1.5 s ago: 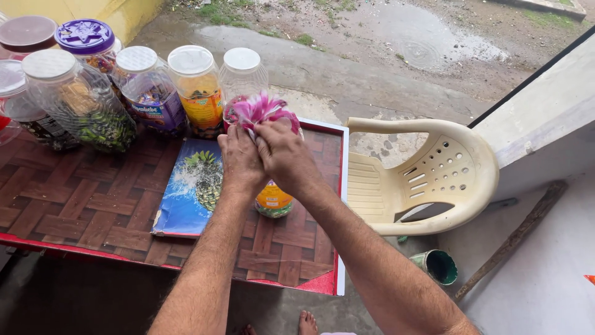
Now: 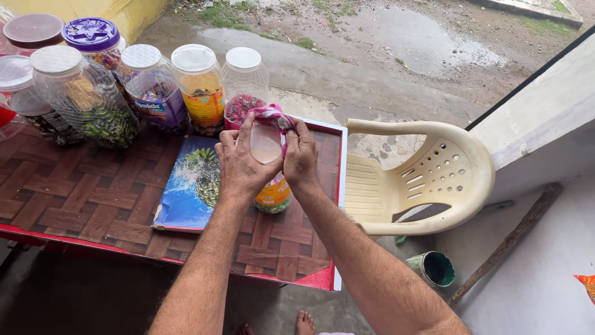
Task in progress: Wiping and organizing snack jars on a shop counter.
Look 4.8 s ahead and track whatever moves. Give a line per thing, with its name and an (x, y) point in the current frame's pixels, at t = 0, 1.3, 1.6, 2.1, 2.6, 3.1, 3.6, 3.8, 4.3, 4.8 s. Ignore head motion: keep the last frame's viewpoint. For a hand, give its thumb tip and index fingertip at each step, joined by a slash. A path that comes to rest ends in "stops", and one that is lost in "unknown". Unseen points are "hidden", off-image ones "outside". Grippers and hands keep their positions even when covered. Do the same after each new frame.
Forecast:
pink and white cloth: (277, 118) (262, 144) (281, 174) (277, 152) (262, 161) (142, 220) outside outside outside outside
orange-label jar with translucent lid: (270, 177) (237, 162) (255, 162) (259, 164) (237, 169) (104, 261) outside outside outside outside
left hand: (286, 158)/(250, 112) (255, 148)/(204, 120) (273, 156)/(237, 117) (276, 165)/(227, 130) (253, 150)/(191, 135) (101, 201)/(19, 223) outside outside outside outside
right hand: (289, 126)/(281, 117) (255, 173)/(264, 143) (273, 183)/(281, 165) (276, 169)/(280, 144) (261, 183)/(263, 151) (119, 264)/(121, 192) outside outside outside outside

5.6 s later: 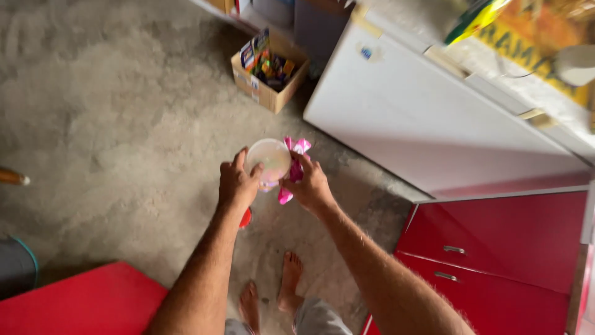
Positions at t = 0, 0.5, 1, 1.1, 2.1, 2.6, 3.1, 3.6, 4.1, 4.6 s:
pink and white cloth: (296, 163) (274, 124) (260, 110) (260, 106) (259, 106) (256, 123) (257, 133) (250, 141) stops
orange-label jar with translucent lid: (269, 164) (249, 107) (241, 93) (242, 90) (242, 84) (242, 96) stops
small clear jar with red lid: (244, 218) (244, 218) (244, 218) (244, 218) (244, 218) (244, 218) (244, 218) (236, 160) (234, 151) (235, 143)
left hand: (262, 166)/(244, 148) (247, 140)/(236, 123) (240, 125)/(228, 112) (241, 123)/(230, 107) (241, 120)/(228, 107) (239, 137)/(227, 130) (238, 158)/(235, 153) (242, 165)/(238, 156) (239, 159)/(238, 148) (239, 142)/(232, 132)
right hand: (282, 188)/(293, 157) (263, 140)/(270, 117) (253, 123)/(258, 105) (254, 120)/(258, 102) (253, 117)/(258, 101) (249, 135)/(251, 120) (246, 144)/(251, 129) (245, 151)/(247, 140) (243, 148)/(244, 139) (247, 143)/(251, 133)

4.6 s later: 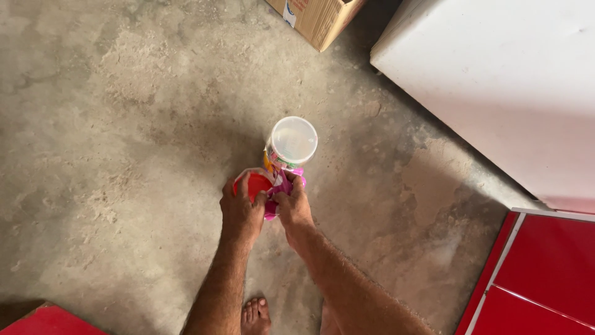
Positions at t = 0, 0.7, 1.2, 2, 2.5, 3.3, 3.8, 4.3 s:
pink and white cloth: (284, 186) (280, 227) (312, 275) outside outside outside hidden hidden
small clear jar with red lid: (254, 188) (254, 212) (232, 253) (232, 253) (232, 253) hidden hidden hidden
left hand: (261, 194)/(248, 171) (260, 223)/(248, 197) (257, 268)/(239, 239) outside outside outside outside unknown
right hand: (276, 197)/(281, 173) (276, 234)/(283, 214) (306, 298)/(314, 264) outside outside outside unknown

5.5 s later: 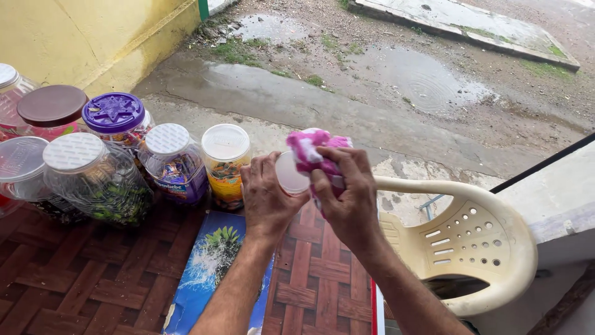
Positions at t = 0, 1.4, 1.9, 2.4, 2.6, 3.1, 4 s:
pink and white cloth: (316, 154) (314, 180) (317, 185) (319, 187) (324, 178) (327, 185) (327, 192)
white-lidded jar of pink candies: (293, 181) (311, 250) (311, 257) (315, 258) (326, 240) (329, 240) (313, 236)
left hand: (310, 189)/(277, 154) (326, 211)/(313, 185) (329, 207)/(316, 179) (329, 209)/(318, 185) (338, 208)/(313, 182) (346, 218)/(336, 182) (322, 198)/(302, 172)
right hand: (322, 168)/(325, 150) (310, 204)/(309, 178) (313, 211)/(311, 187) (316, 215)/(314, 192) (334, 185)/(334, 169) (341, 185)/(327, 173) (330, 208)/(327, 193)

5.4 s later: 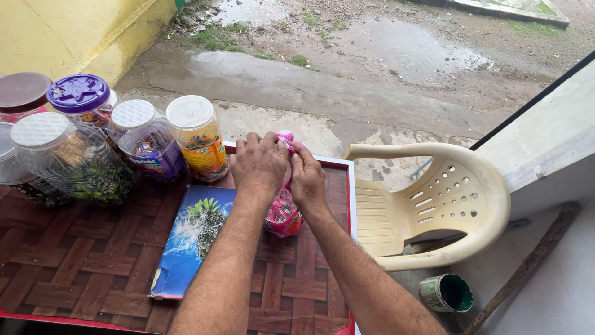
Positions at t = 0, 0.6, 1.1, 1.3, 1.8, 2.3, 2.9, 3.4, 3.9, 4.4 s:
pink and white cloth: (286, 145) (284, 135) (301, 173) (293, 145) (306, 165) (307, 153) (314, 183) (315, 207) (323, 181) (318, 168)
white-lidded jar of pink candies: (282, 203) (275, 201) (291, 205) (292, 207) (294, 209) (301, 206) (303, 212) (302, 208) (297, 199) (300, 183)
left hand: (284, 141)/(273, 140) (268, 138)/(256, 138) (290, 151)/(275, 146) (292, 152)/(276, 143) (298, 159)/(281, 142) (316, 162)/(297, 145) (319, 164)/(302, 152) (324, 164)/(311, 155) (317, 182)/(310, 148) (317, 158)/(285, 141)
right hand: (297, 155)/(291, 148) (285, 149)/(277, 143) (307, 167)/(306, 163) (308, 157)/(303, 150) (313, 173)/(309, 167) (320, 157)/(311, 155) (322, 176)/(316, 170) (321, 191)/(316, 187) (334, 174)/(323, 177) (323, 171)/(324, 160)

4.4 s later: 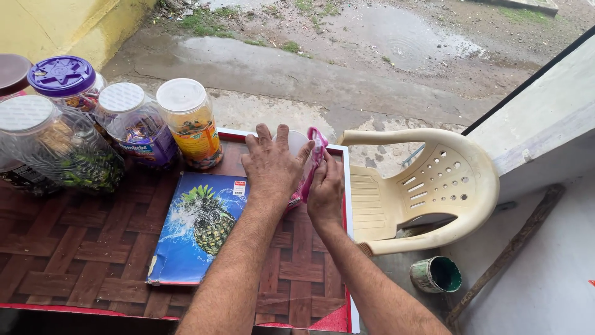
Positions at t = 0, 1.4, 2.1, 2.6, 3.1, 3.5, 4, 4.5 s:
pink and white cloth: (315, 158) (282, 134) (299, 167) (296, 132) (292, 128) (297, 173) (293, 166) (266, 133)
white-lidded jar of pink candies: (297, 172) (280, 187) (278, 178) (277, 175) (277, 172) (269, 167) (265, 166) (261, 169)
left hand: (314, 147)/(282, 130) (291, 160)/(280, 138) (292, 155)/(269, 121) (292, 148)/(274, 116) (287, 149)/(257, 120) (263, 139)/(229, 125) (255, 139)/(242, 125) (259, 139)/(238, 126)
right hand: (321, 161)/(321, 150) (289, 158)/(287, 140) (309, 165)/(302, 162) (300, 150)/(301, 134) (303, 146)/(302, 131) (298, 178)/(298, 164) (297, 172)/(292, 157) (281, 166)/(275, 146)

